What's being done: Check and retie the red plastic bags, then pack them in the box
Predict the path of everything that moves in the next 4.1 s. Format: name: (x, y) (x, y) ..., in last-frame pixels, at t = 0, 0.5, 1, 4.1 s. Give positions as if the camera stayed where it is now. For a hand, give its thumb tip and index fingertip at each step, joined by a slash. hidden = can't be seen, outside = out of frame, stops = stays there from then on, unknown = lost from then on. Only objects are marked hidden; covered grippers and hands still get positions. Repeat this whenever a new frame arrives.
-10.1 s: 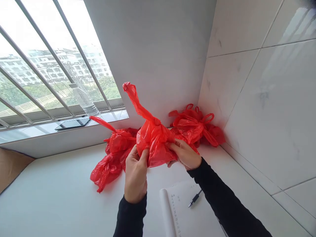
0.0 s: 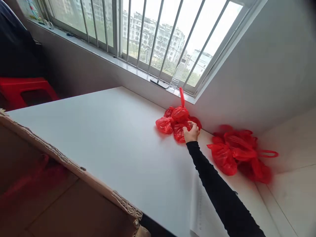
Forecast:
round knotted red plastic bag: (181, 132) (179, 140) (173, 155) hidden
right hand: (183, 127)/(187, 122) (182, 144)/(182, 142) (188, 158)/(183, 154) (188, 159)/(182, 159)

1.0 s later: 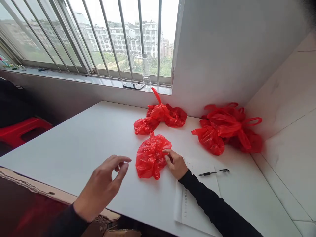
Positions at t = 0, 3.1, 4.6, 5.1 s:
left hand: (127, 163)/(126, 164) (146, 138)/(142, 137) unknown
right hand: (166, 156)/(162, 152) (167, 156)/(162, 158) (170, 167)/(171, 165) (166, 159)/(162, 160)

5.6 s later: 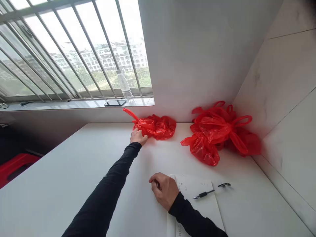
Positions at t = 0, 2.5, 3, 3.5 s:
right hand: (155, 183)/(150, 185) (155, 195)/(157, 193) (155, 185)/(150, 186) (153, 184)/(149, 185)

